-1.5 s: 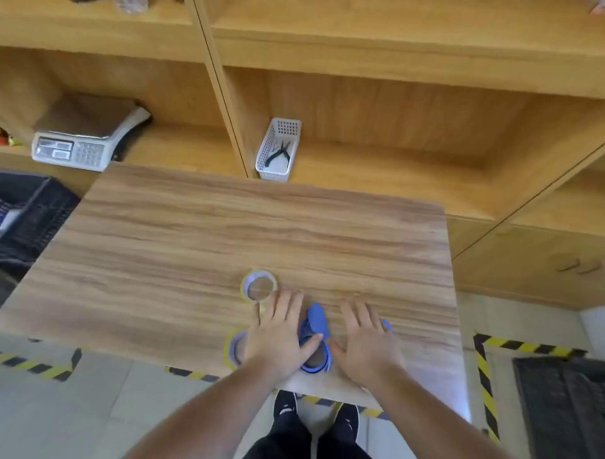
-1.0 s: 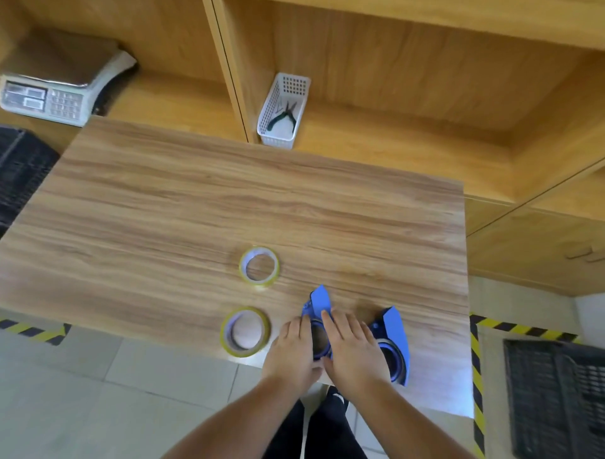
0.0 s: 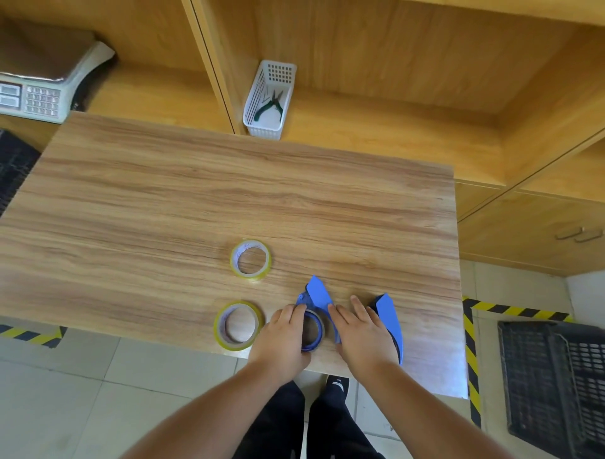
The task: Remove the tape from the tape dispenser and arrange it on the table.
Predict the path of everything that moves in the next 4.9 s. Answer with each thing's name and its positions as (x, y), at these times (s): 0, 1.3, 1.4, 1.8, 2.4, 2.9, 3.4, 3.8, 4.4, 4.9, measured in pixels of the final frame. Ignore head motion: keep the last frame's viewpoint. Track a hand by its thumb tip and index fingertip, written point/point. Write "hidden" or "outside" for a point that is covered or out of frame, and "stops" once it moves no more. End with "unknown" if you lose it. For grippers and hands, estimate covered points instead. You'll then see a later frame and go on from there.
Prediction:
blue tape dispenser: (388, 325) (388, 325) (388, 325) (388, 325) (397, 328) (405, 333) (406, 334) (397, 330) stops
thin tape roll with red-printed core: (307, 330) (324, 236) stops
clear tape roll with white core: (377, 346) (377, 346) (377, 346) (377, 346) (383, 349) (386, 355) (392, 351) (395, 266) (397, 246) (393, 249)
left hand: (307, 348)/(303, 300) (334, 252)/(320, 217) (335, 255)/(322, 215) (383, 343)/(375, 284) (385, 368)/(376, 317) (384, 372)/(386, 321) (394, 368)/(391, 314) (403, 286)/(391, 236) (401, 263)/(394, 221) (382, 265)/(372, 227)
right hand: (349, 356)/(337, 317) (383, 286)/(403, 258) (384, 291)/(401, 264) (394, 331)/(404, 296) (403, 365)/(398, 320) (424, 365)/(414, 322) (420, 366)/(419, 321) (440, 308)/(456, 271) (439, 291)/(458, 261) (399, 290)/(415, 258)

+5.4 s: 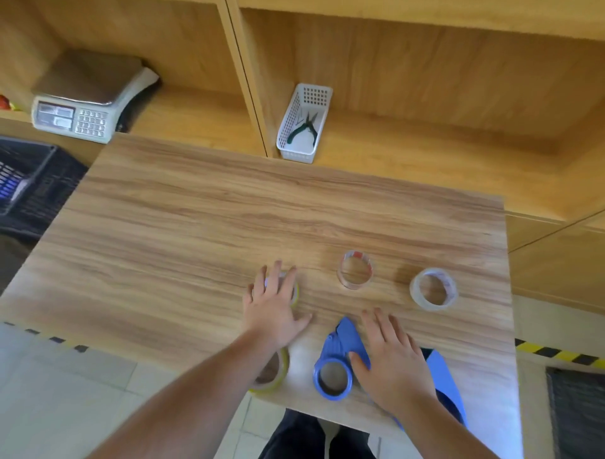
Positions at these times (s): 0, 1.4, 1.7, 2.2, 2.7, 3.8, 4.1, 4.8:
blue tape dispenser: (442, 386) (442, 386) (442, 386) (442, 386) (442, 386) (416, 403) (441, 391) (439, 390)
yellow tape roll: (282, 291) (325, 374) (334, 377) stops
yellow tape roll: (268, 369) (268, 369) (268, 369) (268, 369) (262, 363) (360, 374) (421, 417) (426, 415)
left hand: (312, 313)/(292, 266) (341, 408)/(320, 340) (351, 408)/(326, 342) (354, 404)/(325, 343) (285, 388)/(253, 333) (388, 413)/(355, 338) (448, 453)/(414, 372) (449, 447)/(417, 375)
right hand: (351, 351)/(364, 308) (365, 382)/(368, 339) (380, 391)/(377, 344) (377, 394)/(375, 348) (321, 376)/(319, 334) (422, 399)/(420, 356) (462, 423)/(457, 377) (474, 429)/(460, 381)

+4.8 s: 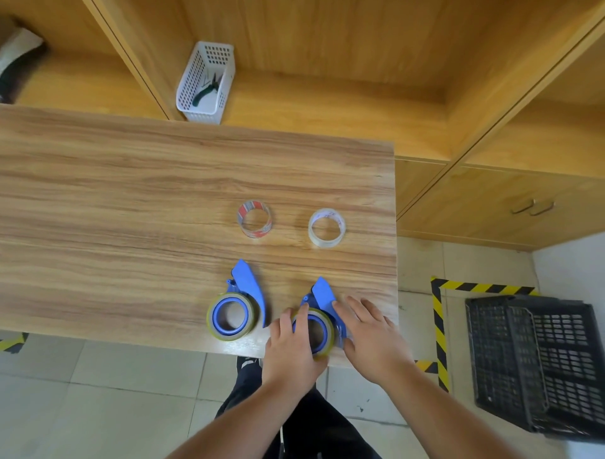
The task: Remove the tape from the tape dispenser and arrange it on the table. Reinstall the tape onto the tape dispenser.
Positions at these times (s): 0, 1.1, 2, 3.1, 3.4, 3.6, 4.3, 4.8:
blue tape dispenser: (240, 298) (241, 297) (245, 299) (282, 227) (294, 223) (293, 232) (278, 256) (249, 277)
yellow tape roll: (232, 315) (232, 316) (237, 318) (258, 257) (267, 260) (270, 276) (266, 326) (264, 340)
left hand: (329, 354)/(303, 301) (222, 312)/(197, 282) (222, 309)/(216, 306) (229, 256)/(221, 246) (239, 265)/(226, 253) (229, 269)/(233, 225) (217, 277)/(217, 288) (238, 253)/(233, 261)
right hand: (346, 335)/(336, 298) (251, 311)/(262, 271) (246, 312)/(258, 291) (263, 255)/(266, 242) (269, 260)/(270, 261) (263, 286)/(252, 269) (249, 322)/(220, 306) (227, 321)/(202, 311)

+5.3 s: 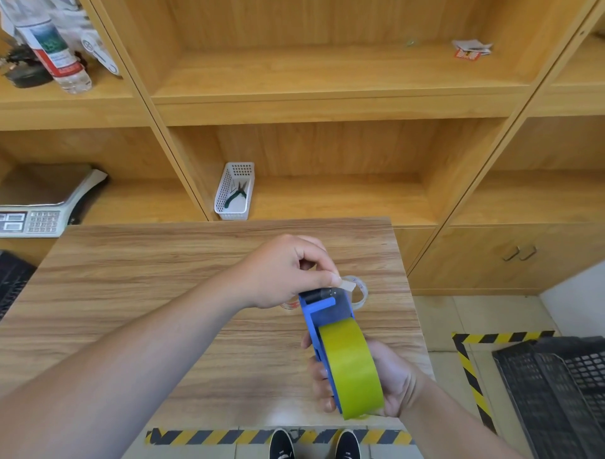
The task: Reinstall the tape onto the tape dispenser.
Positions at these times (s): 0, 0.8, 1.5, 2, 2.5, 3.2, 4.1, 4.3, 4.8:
blue tape dispenser: (328, 326) (318, 345) (300, 362) (296, 333) (282, 347) (273, 354) (281, 353) stops
yellow tape roll: (351, 368) (341, 395) (326, 413) (294, 367) (282, 372) (275, 380) stops
left hand: (337, 281)/(335, 286) (306, 268)/(304, 276) (302, 335)/(303, 342) (264, 332)/(261, 332) (268, 367)/(266, 357) (262, 381)/(264, 373) (292, 361)/(290, 349) (328, 366)/(324, 352) (349, 387)/(333, 369)
right hand: (322, 359)/(304, 350) (327, 382)/(310, 374) (314, 401)/(293, 386) (296, 368)/(289, 358) (289, 367)/(293, 359) (286, 375)/(294, 352) (330, 349)/(340, 335) (367, 355)/(381, 339) (368, 382)/(377, 364)

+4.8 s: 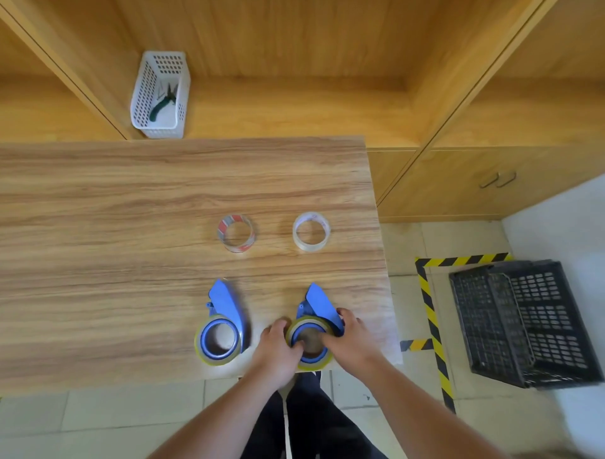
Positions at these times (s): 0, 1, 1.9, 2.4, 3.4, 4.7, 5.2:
blue tape dispenser: (316, 323) (334, 289) (312, 286) (287, 328) (263, 353) (264, 373) (269, 347)
yellow tape roll: (310, 343) (326, 314) (317, 335) (309, 380) (302, 402) (310, 435) (298, 406)
left hand: (302, 339)/(287, 318) (309, 302)/(305, 288) (294, 325)/(293, 282) (285, 334)/(291, 330) (275, 278)/(262, 293) (263, 308)/(274, 315) (271, 308)/(285, 300)
right hand: (322, 335)/(335, 312) (339, 311)/(332, 283) (320, 325)/(297, 308) (312, 355)/(283, 353) (272, 375)/(254, 369) (299, 394)/(256, 381) (287, 383)/(254, 370)

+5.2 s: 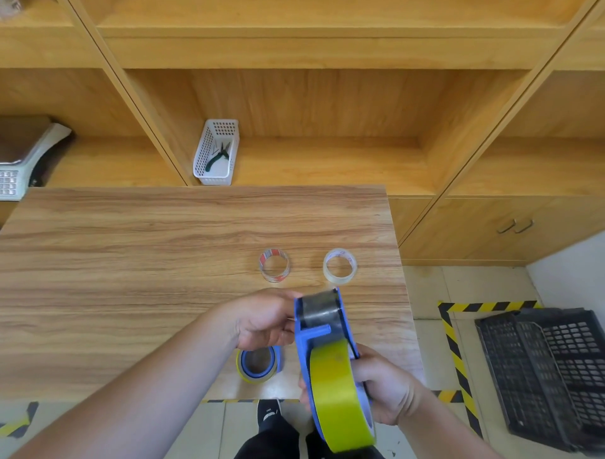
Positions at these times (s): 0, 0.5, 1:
blue tape dispenser: (321, 341) (348, 338) (334, 347)
yellow tape roll: (341, 397) (334, 362) (330, 369)
left hand: (314, 322)/(326, 315) (297, 331)/(303, 329) (314, 360)/(313, 348)
right hand: (329, 383)/(302, 371) (343, 363)/(339, 352) (338, 362)/(341, 340)

